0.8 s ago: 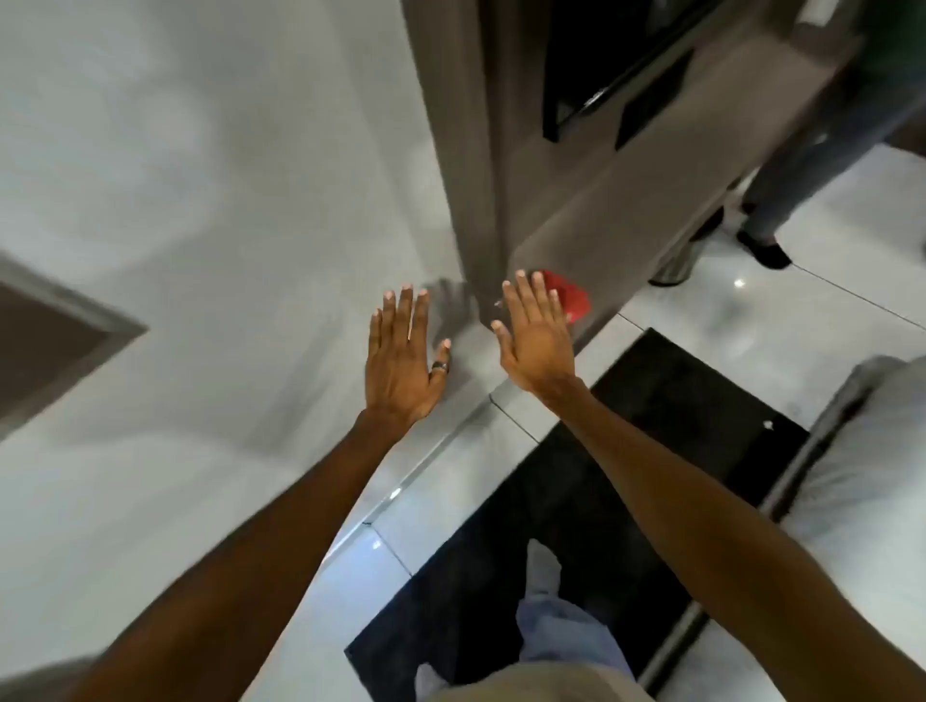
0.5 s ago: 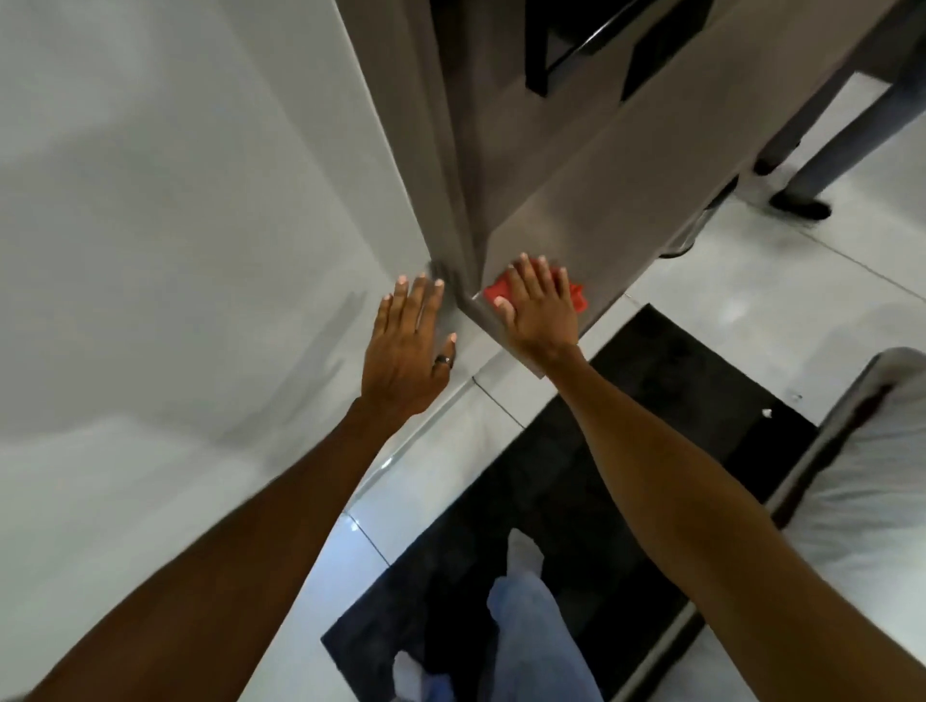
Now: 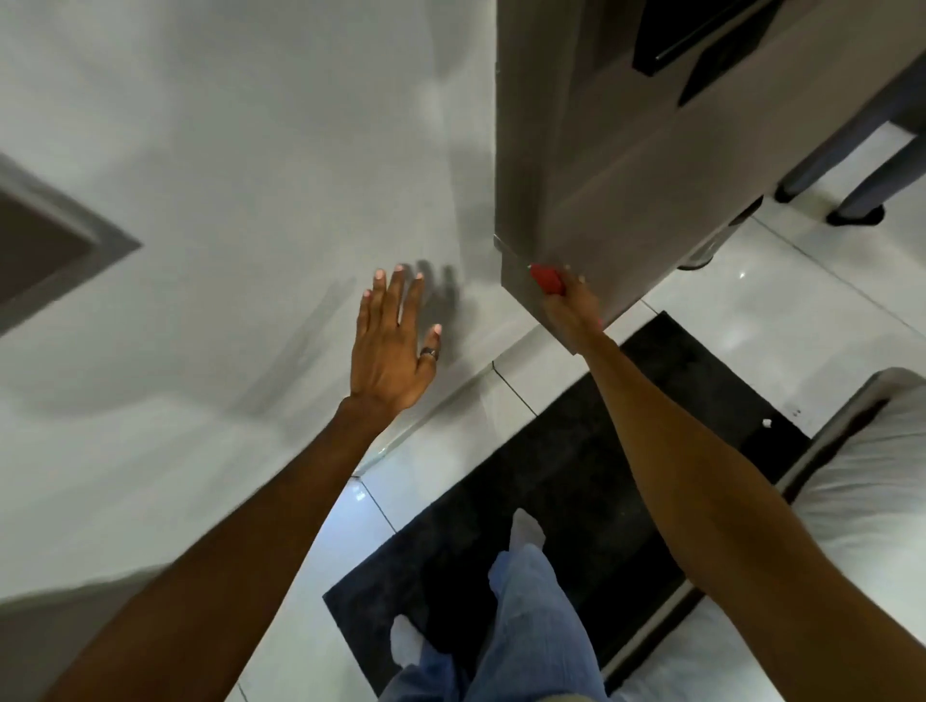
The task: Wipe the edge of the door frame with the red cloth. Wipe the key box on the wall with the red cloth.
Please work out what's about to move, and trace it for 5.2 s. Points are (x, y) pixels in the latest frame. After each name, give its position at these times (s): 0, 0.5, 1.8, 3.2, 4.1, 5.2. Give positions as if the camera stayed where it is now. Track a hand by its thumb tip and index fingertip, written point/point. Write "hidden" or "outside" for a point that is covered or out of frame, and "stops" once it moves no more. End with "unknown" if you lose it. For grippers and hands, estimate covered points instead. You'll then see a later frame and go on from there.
folded red cloth: (548, 279) (53, 316) outside outside outside outside
left hand: (437, 323)/(415, 273) outside unknown
right hand: (545, 288)/(551, 281) (34, 295)/(75, 221) outside outside outside outside

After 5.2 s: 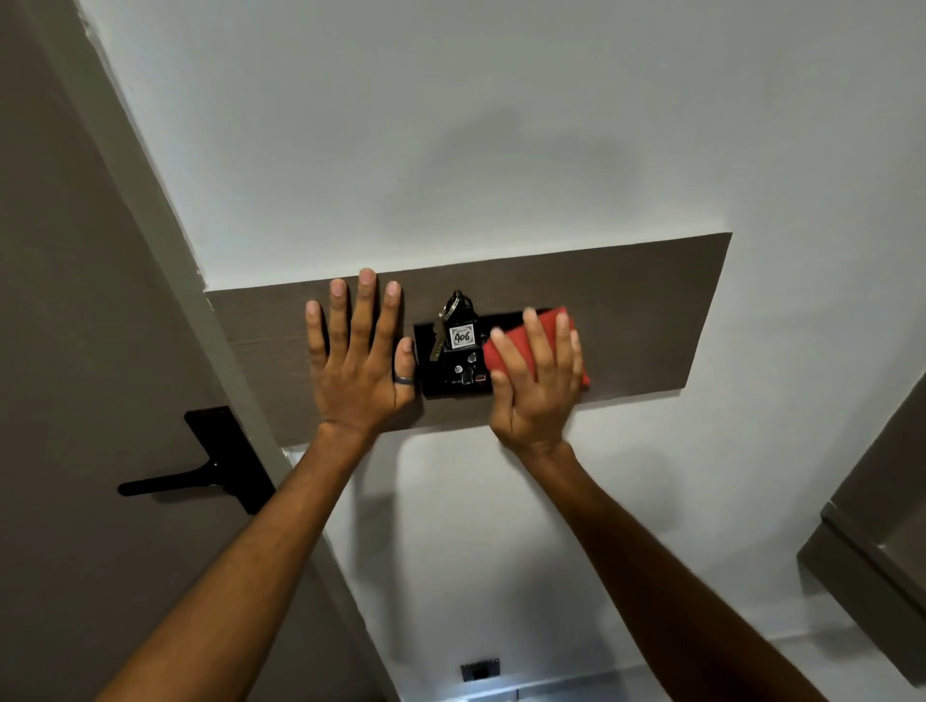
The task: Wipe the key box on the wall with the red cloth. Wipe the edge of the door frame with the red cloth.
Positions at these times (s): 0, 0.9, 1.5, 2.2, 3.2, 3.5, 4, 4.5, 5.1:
folded red cloth: (535, 352) (563, 330) (473, 362) (483, 362) (540, 320) (547, 321) (548, 341) (540, 343) (787, 552)
left hand: (398, 333)/(377, 280) (398, 332)/(379, 281) (391, 332)/(376, 280) (391, 334)/(378, 281) (392, 337)/(379, 282) (391, 335)/(378, 282) (392, 333)/(379, 280) (397, 329)/(383, 277) (743, 516)/(722, 465)
right hand: (501, 354)/(501, 317) (548, 316)/(557, 286) (431, 369)/(445, 327) (446, 378)/(449, 332) (500, 330)/(499, 289) (520, 318)/(522, 283) (542, 331)/(551, 294) (501, 351)/(518, 313) (841, 522)/(781, 511)

